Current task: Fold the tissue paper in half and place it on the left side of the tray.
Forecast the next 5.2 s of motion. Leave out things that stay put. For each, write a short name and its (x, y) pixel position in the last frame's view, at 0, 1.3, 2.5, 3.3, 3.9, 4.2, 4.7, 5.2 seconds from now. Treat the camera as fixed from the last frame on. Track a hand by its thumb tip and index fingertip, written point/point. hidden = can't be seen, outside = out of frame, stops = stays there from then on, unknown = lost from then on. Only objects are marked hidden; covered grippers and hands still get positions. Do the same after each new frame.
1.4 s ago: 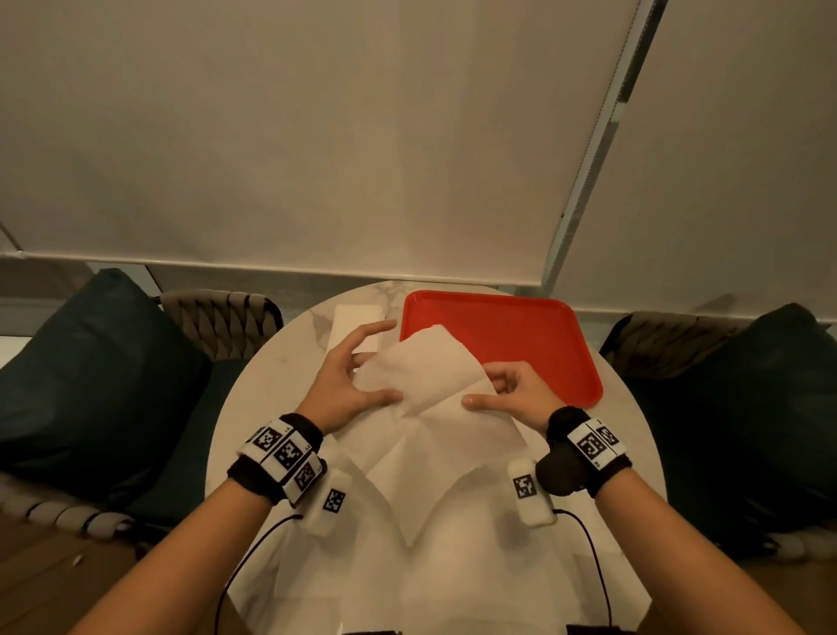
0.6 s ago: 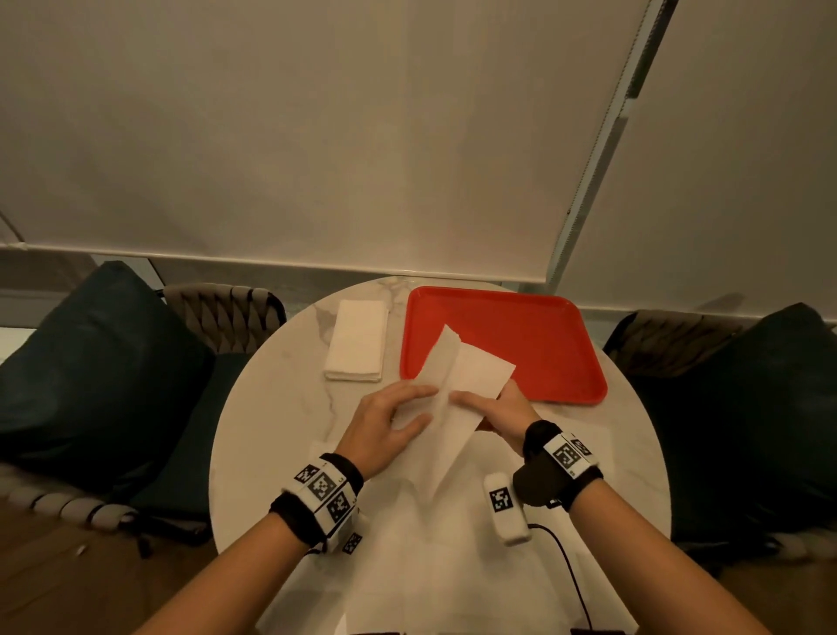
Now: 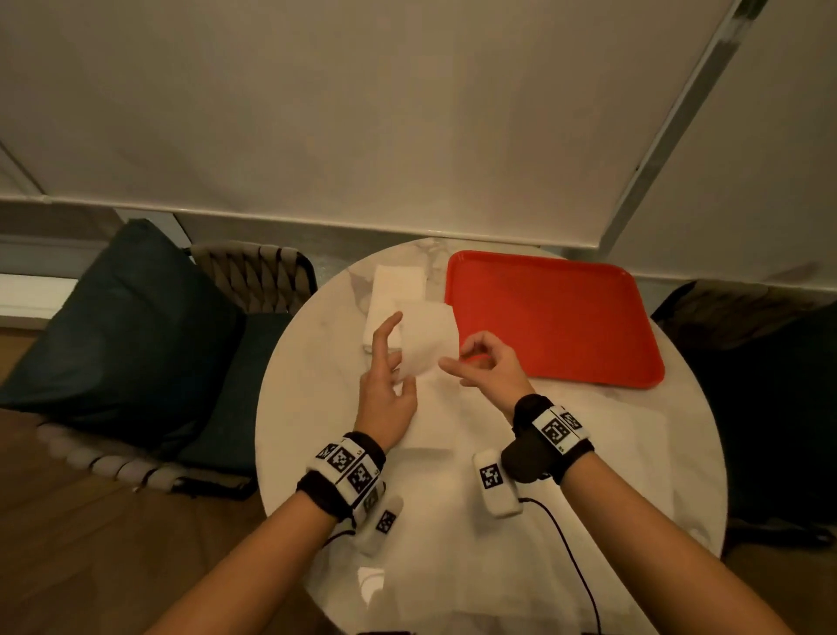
white tissue paper: (426, 360) (397, 306) (397, 306) (397, 306) (397, 306) (397, 306) hidden hidden
white tissue paper: hidden hidden (496, 463) (531, 450) (485, 424) (458, 408) (406, 323) (396, 306)
left hand: (414, 377)/(399, 318) (387, 326)/(386, 294) (470, 480)/(461, 480) (487, 451)/(498, 418) (490, 419)/(481, 393) (440, 411)/(436, 370) (394, 331)/(385, 302) (382, 314)/(376, 288)
right hand: (441, 362)/(463, 354) (428, 324)/(433, 304) (475, 516)/(491, 455) (558, 452)/(596, 419) (483, 431)/(487, 388) (489, 421)/(505, 398) (431, 328)/(427, 306) (416, 313)/(413, 297)

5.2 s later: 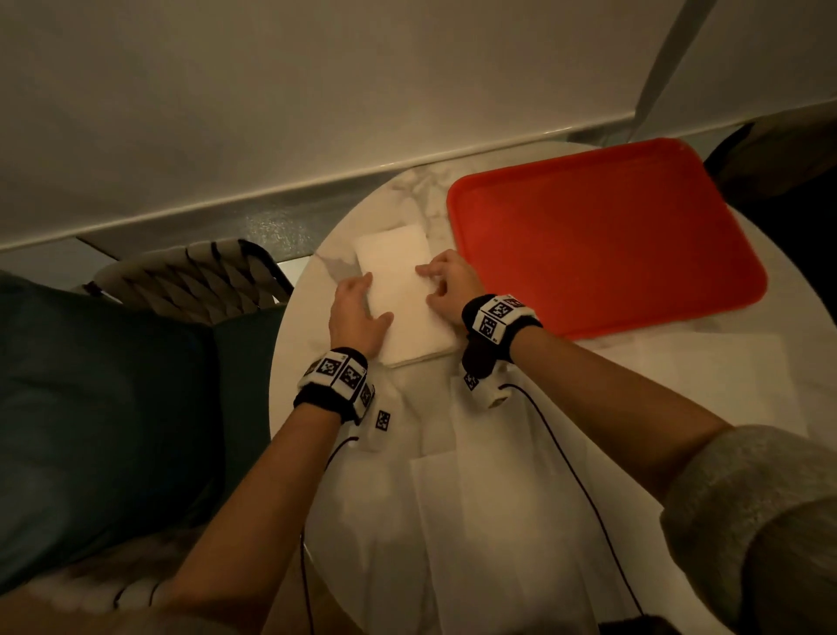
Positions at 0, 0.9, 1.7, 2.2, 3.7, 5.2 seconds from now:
white tissue paper: (403, 293) (416, 306) (416, 306) (416, 306) hidden hidden
white tissue paper: hidden (547, 452) (547, 452) (585, 495) (448, 391) (408, 294)
left hand: (389, 311)/(367, 276) (508, 462)/(462, 417) (500, 444)/(491, 392) (575, 520)/(590, 463) (430, 388)/(392, 337) (487, 427)/(482, 389)
right hand: (431, 295)/(419, 272) (613, 471)/(604, 428) (617, 482)/(604, 431) (640, 457)/(660, 373) (476, 381)/(457, 353) (542, 384)/(540, 346)

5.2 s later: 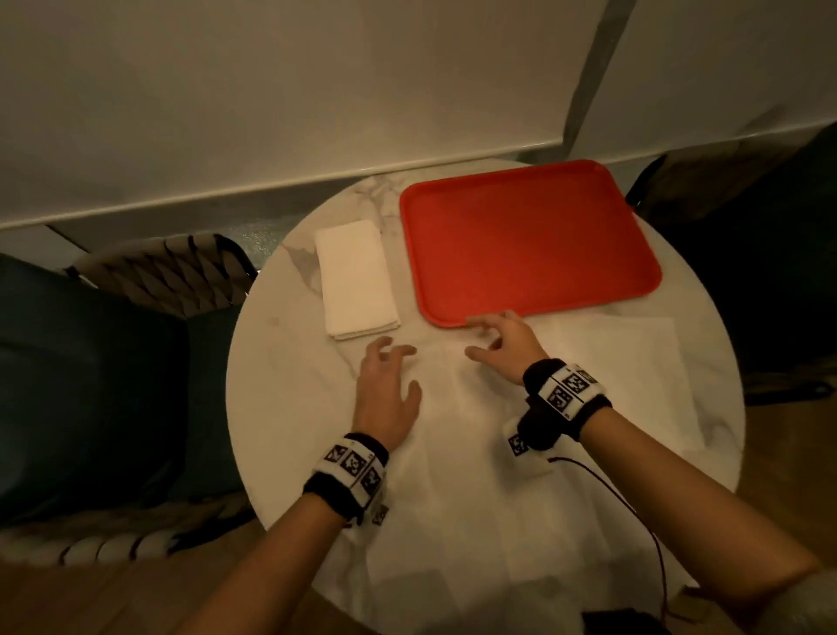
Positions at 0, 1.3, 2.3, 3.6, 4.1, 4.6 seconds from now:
white tissue paper: (471, 412) (566, 424) (430, 386) (357, 278) (351, 270) (351, 270)
left hand: (416, 384)/(413, 352) (542, 430)/(536, 384) (405, 379)/(370, 333) (342, 293)/(336, 258) (480, 399)/(480, 374) (568, 395)/(550, 361)
right hand: (465, 349)/(466, 319) (593, 428)/(608, 386) (475, 349)/(477, 340) (374, 287)/(375, 260) (527, 365)/(532, 341) (609, 454)/(617, 405)

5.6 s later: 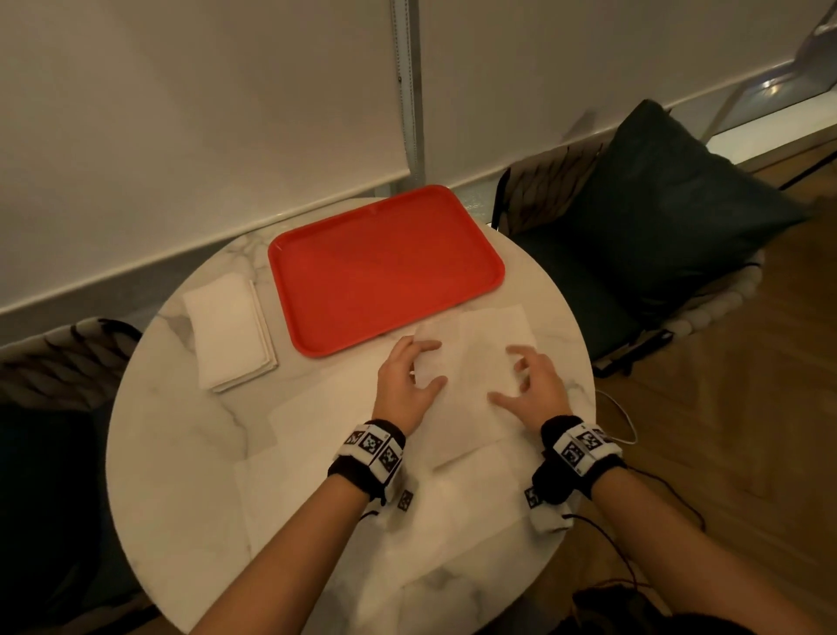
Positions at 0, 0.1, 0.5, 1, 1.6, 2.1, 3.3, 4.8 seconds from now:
white tissue paper: (471, 386) (462, 379) (359, 379) (226, 390) (202, 362) (221, 329) (214, 333) (214, 333)
white tissue paper: hidden hidden hidden hidden hidden hidden (415, 461) (336, 389)
left hand: (444, 376)/(440, 346) (433, 378)/(427, 338) (329, 391)/(313, 356) (233, 398)/(217, 370) (200, 373)/(183, 343) (214, 346)/(204, 324) (385, 456)/(354, 433) (284, 393)/(300, 407)
right hand: (486, 395)/(505, 350) (484, 366)/(519, 323) (399, 359)/(403, 349) (229, 441)/(235, 397) (229, 341)/(220, 321) (245, 328)/(241, 309) (443, 458)/(447, 415) (364, 380)/(375, 371)

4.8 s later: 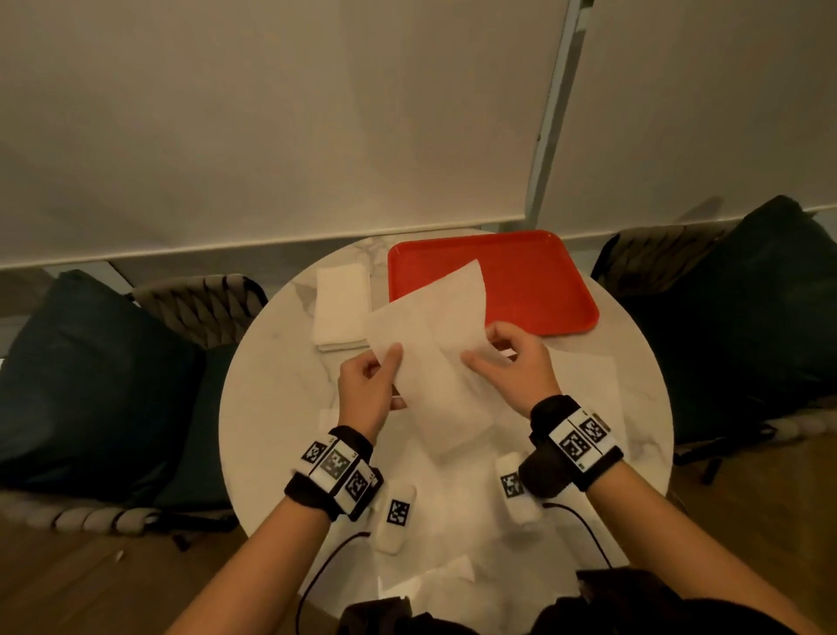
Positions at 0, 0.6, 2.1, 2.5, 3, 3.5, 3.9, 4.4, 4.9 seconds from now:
white tissue paper: (438, 356) (360, 372) (338, 301) stops
white tissue paper: hidden hidden hidden (436, 435) (436, 435) (448, 406) (442, 390) (436, 289) (403, 273)
left hand: (398, 345)/(407, 361) (341, 354)/(333, 344) (338, 324)/(336, 313) (402, 438)/(379, 395) (396, 454)/(380, 398) (413, 398)/(409, 398) (431, 385)/(410, 331) (416, 319)/(409, 258) (397, 280)/(376, 242)
right hand: (465, 354)/(477, 348) (375, 351)/(383, 344) (378, 318)/(381, 301) (463, 423)/(467, 396) (474, 452)/(477, 421) (487, 387)/(486, 387) (450, 426)/(454, 411) (464, 313)/(464, 306) (421, 272)/(423, 245)

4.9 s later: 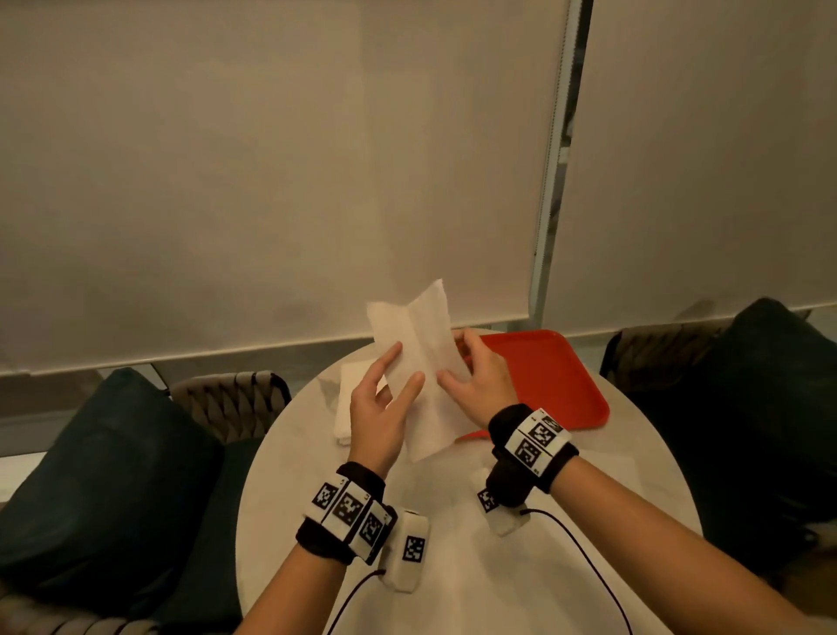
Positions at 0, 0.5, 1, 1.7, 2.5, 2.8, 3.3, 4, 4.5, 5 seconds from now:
white tissue paper: (424, 371) (395, 387) (383, 389) (359, 365) (364, 373) stops
white tissue paper: hidden hidden hidden hidden (436, 522) (436, 522) (435, 524) (401, 435) (410, 431) (389, 448)
left hand: (420, 377)/(402, 346) (384, 398)/(370, 368) (372, 397)/(351, 378) (353, 392)/(348, 376) (403, 467)/(406, 450) (413, 562)/(416, 491) (403, 519)/(398, 499) (369, 450)/(367, 447) (394, 429)/(389, 419) (381, 449)/(354, 410)
right hand: (439, 370)/(441, 347) (426, 387)/(432, 377) (405, 394)/(410, 395) (377, 397)/(375, 379) (438, 441)/(438, 422) (469, 550)/(467, 509) (466, 556)/(467, 512) (429, 411)/(430, 402) (421, 408)/(425, 394) (413, 425)/(412, 408)

